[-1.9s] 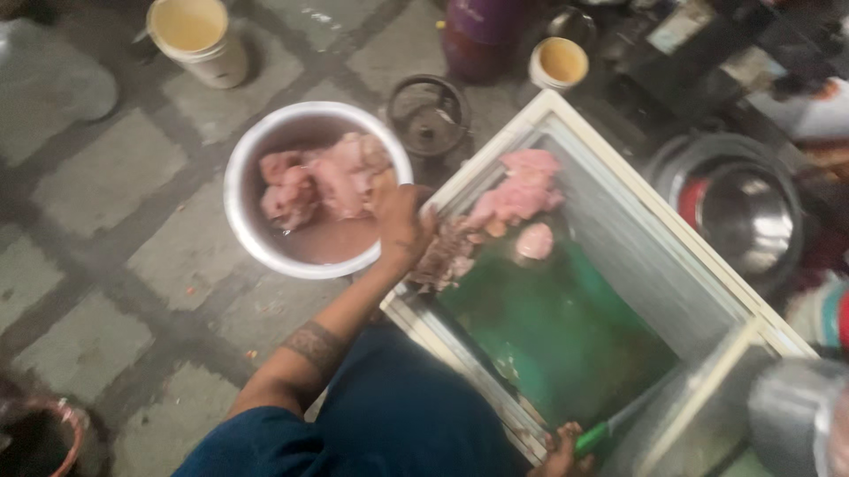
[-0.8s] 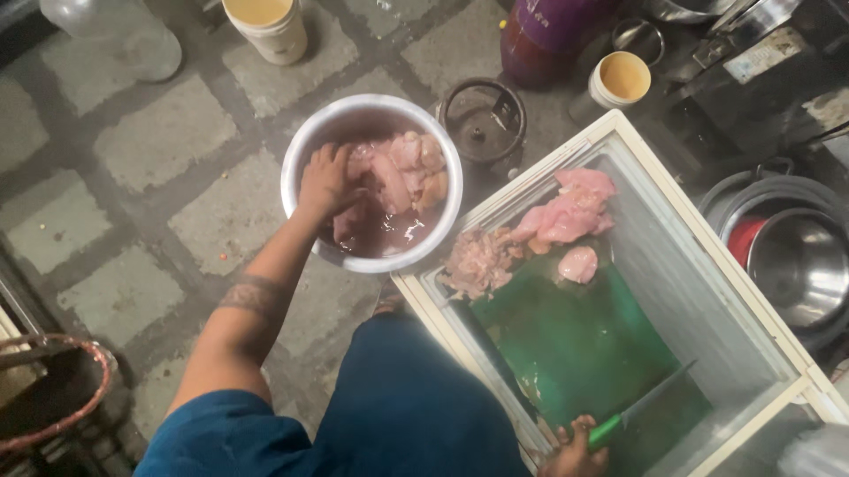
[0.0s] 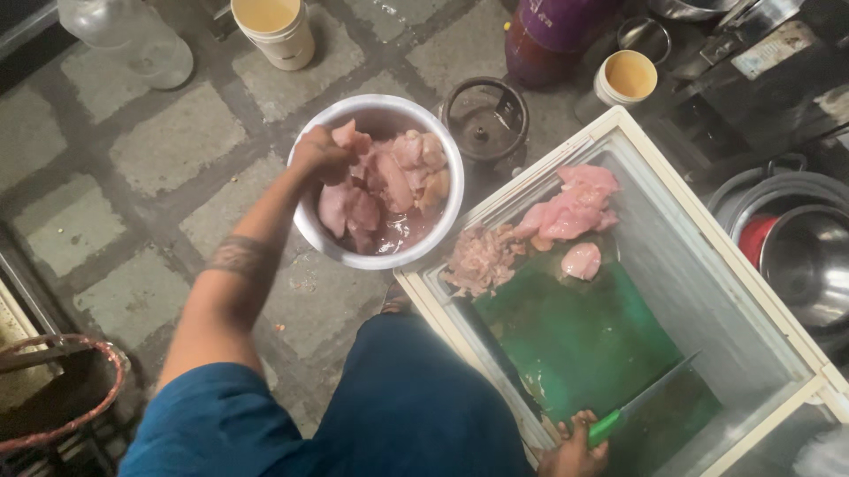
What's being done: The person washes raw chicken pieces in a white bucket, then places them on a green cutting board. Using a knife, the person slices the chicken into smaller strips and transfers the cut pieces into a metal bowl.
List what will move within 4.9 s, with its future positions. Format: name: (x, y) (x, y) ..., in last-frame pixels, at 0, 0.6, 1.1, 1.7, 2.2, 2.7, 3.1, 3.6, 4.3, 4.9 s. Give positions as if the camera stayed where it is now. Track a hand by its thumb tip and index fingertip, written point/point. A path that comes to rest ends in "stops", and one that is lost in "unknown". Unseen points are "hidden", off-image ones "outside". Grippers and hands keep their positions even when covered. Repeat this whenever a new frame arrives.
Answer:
green-handled knife: (637, 399) (647, 407) (641, 423) (649, 383) (639, 393) (645, 391) (645, 393) (643, 402) (639, 405) (647, 436)
flat pink chicken piece: (348, 138) (542, 208) (696, 263) stops
plump pale chicken piece: hidden hidden hidden hidden hidden hidden hidden (337, 211) (370, 168) (621, 230)
left hand: (358, 160)/(352, 157) (575, 251)/(577, 201) (598, 262)/(618, 214) (353, 209)/(350, 181) (372, 205)/(358, 188) (386, 211)/(372, 177) (354, 196)/(354, 178) (350, 195)/(344, 194) (388, 170)/(370, 153) (625, 253)/(626, 206)
right hand: (579, 417)/(587, 415) (589, 419)/(601, 419) (586, 432)/(595, 431) (592, 409)/(604, 408) (583, 414)/(593, 411) (587, 413)/(598, 414) (587, 415)/(598, 414) (585, 417)/(596, 417) (584, 417)/(596, 417) (589, 441)/(596, 441)

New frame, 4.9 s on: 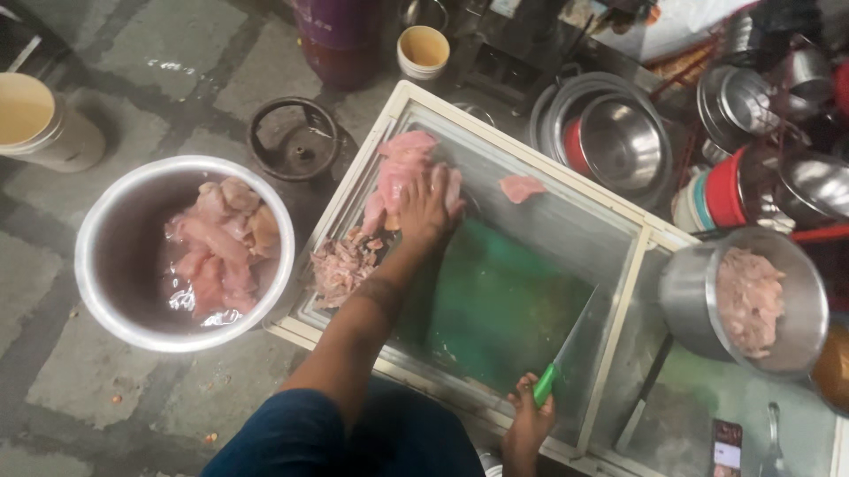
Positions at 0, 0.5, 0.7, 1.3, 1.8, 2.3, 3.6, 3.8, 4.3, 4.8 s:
green-handled knife: (564, 347) (564, 353) (552, 329) (520, 311) (516, 330) (509, 320) (549, 394) (540, 346) (537, 369) (508, 392)
small raw chicken fillet: hidden hidden hidden hidden hidden hidden hidden (448, 231) (465, 261) (501, 311)
pink chicken chunk: hidden hidden hidden (146, 230) (102, 230) (86, 213) (533, 206) stops
left hand: (465, 207)/(442, 167) (301, 228)/(279, 210) (201, 224)/(155, 224) (198, 226)/(200, 228) (164, 230)/(173, 233) (152, 208)/(148, 222) (430, 210)/(428, 203) (434, 234)/(429, 228) (453, 275)/(448, 267) (493, 295)/(489, 304)
right hand: (523, 381)/(531, 376) (523, 387)/(531, 384) (516, 371)/(525, 365) (486, 358)/(495, 351) (470, 369)/(485, 365) (468, 365)/(481, 359) (520, 431)/(516, 431) (516, 398)/(518, 398) (501, 397)/(500, 403) (481, 428)/(478, 423)

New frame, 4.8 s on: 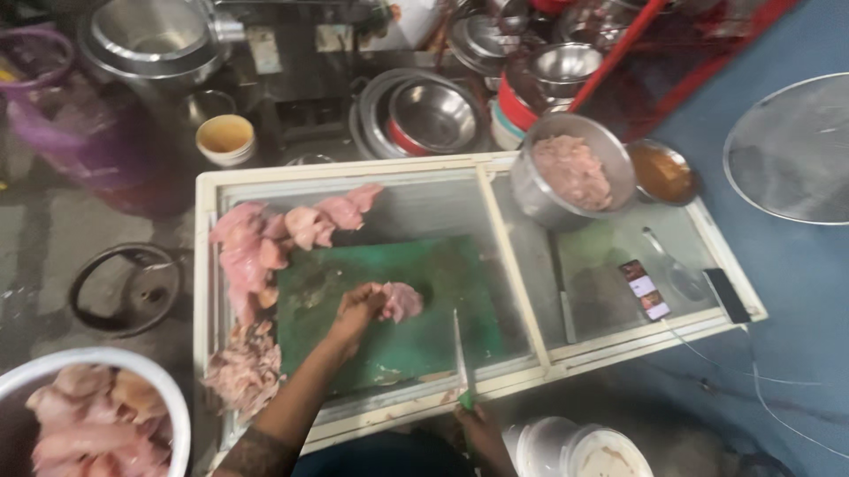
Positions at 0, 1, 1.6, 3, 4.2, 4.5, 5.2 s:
green-handled knife: (460, 360) hidden (536, 430) (399, 341) (453, 357) (473, 359) (460, 354)
small raw chicken fillet: (398, 301) (408, 308) (406, 310) (403, 314) (410, 307) (423, 325) (398, 297)
left hand: (386, 293)/(389, 302) (395, 334)/(388, 317) (394, 336)/(388, 319) (384, 346)/(384, 329) (414, 322)/(394, 307) (420, 337)/(422, 318) (405, 338)/(407, 311)
right hand: (457, 406)/(454, 404) (486, 436)/(485, 436) (515, 434)/(505, 423) (411, 389)/(422, 385) (454, 395)/(451, 416) (468, 394)/(465, 409) (452, 399)/(449, 400)

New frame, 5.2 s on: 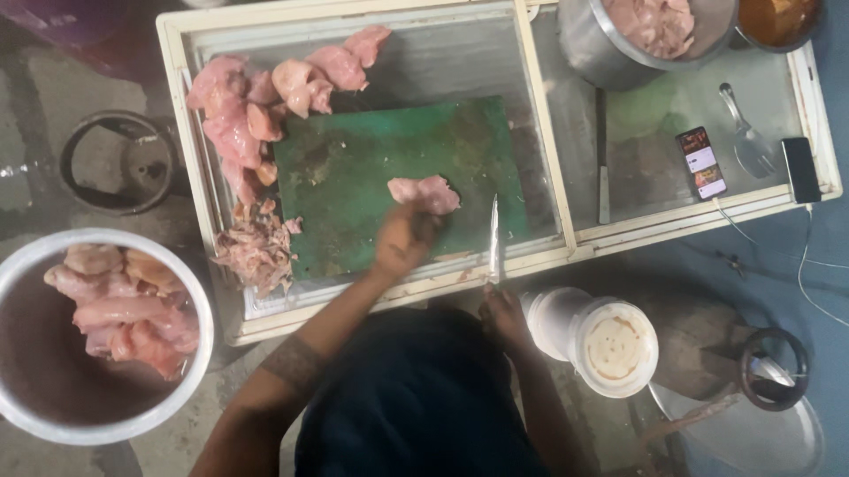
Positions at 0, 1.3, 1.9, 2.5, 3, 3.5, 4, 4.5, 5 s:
green-handled knife: (494, 252) (439, 225) (437, 258) (412, 239) (424, 272) (449, 265) (481, 239) (456, 242) (420, 226)
small raw chicken fillet: (424, 193) (424, 214) (428, 218) (427, 209) (424, 214) (373, 176) (418, 228) (404, 225) (415, 228)
thin chicken slice: hidden hidden hidden hidden hidden (418, 207) (467, 194) (475, 193) (475, 193)
left hand: (433, 238)/(434, 209) (428, 269)/(424, 210) (428, 267)/(425, 209) (432, 265)/(426, 204) (429, 245)/(418, 193) (378, 179)/(365, 149) (421, 227)/(399, 200) (390, 218)/(374, 197) (413, 237)/(413, 222)
right hand: (484, 297)/(480, 297) (445, 258)/(445, 270) (443, 278)/(443, 291) (423, 275)/(414, 277) (426, 291)/(431, 284) (470, 316)/(478, 313) (481, 267)/(489, 273) (459, 284)/(463, 276) (438, 270)/(447, 265)

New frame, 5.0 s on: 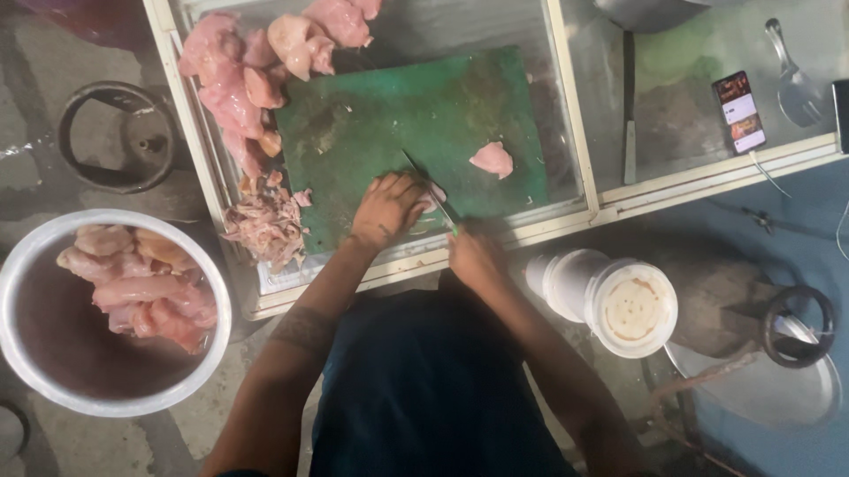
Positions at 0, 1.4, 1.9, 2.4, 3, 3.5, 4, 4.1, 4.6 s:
green-handled knife: (431, 193) (449, 229) (423, 205) (434, 228) (413, 202) (430, 229) (428, 187) (428, 191) (393, 184)
small raw chicken fillet: (427, 197) (422, 197) (408, 202) (408, 198) (397, 204) (398, 199) (394, 198) stops
left hand: (425, 206)/(424, 190) (417, 202)/(416, 184) (401, 201)/(401, 185) (404, 200)/(400, 181) (391, 204)/(395, 188) (393, 203)/(393, 187) stops
right hand: (451, 240)/(460, 234) (465, 270)/(476, 269) (438, 249)/(451, 243) (448, 272)/(460, 268) (427, 250)/(442, 245) (442, 271)/(451, 272) (440, 240)/(454, 239) (433, 241)/(448, 242) (411, 234)/(424, 233)

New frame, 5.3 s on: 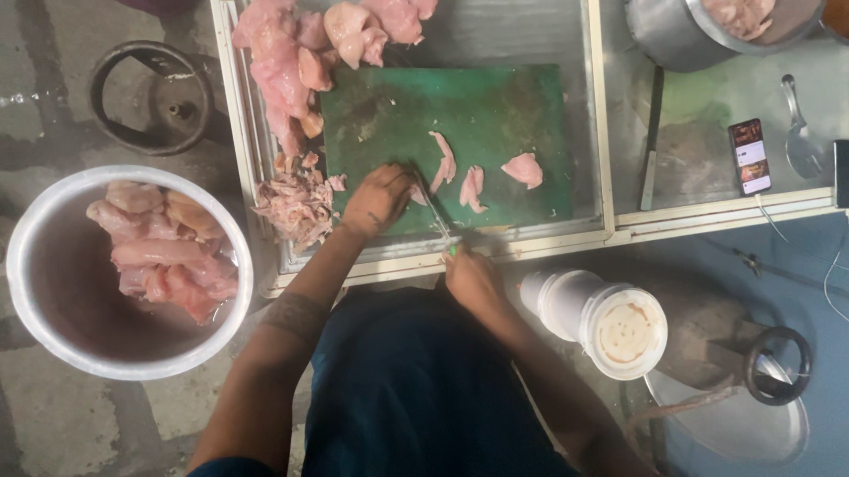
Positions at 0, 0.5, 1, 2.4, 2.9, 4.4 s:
green-handled knife: (434, 208) (450, 240) (513, 212) (562, 214) (488, 209) (471, 224)
thin chicken slice: (523, 170) (523, 170) (523, 170) (480, 208) (453, 195) (430, 198)
bunch of chicken strips: (472, 188) (472, 188) (469, 188) (484, 114) stops
left hand: (410, 192)/(414, 181) (407, 187)/(409, 174) (468, 218)/(451, 159) (473, 208)/(482, 191) (446, 206)/(452, 183) (424, 188)/(425, 174)
right hand: (445, 257)/(459, 253) (465, 276)/(478, 272) (509, 260)/(502, 265) (544, 259)/(539, 273) (484, 257)/(489, 263) (482, 269)/(493, 266)

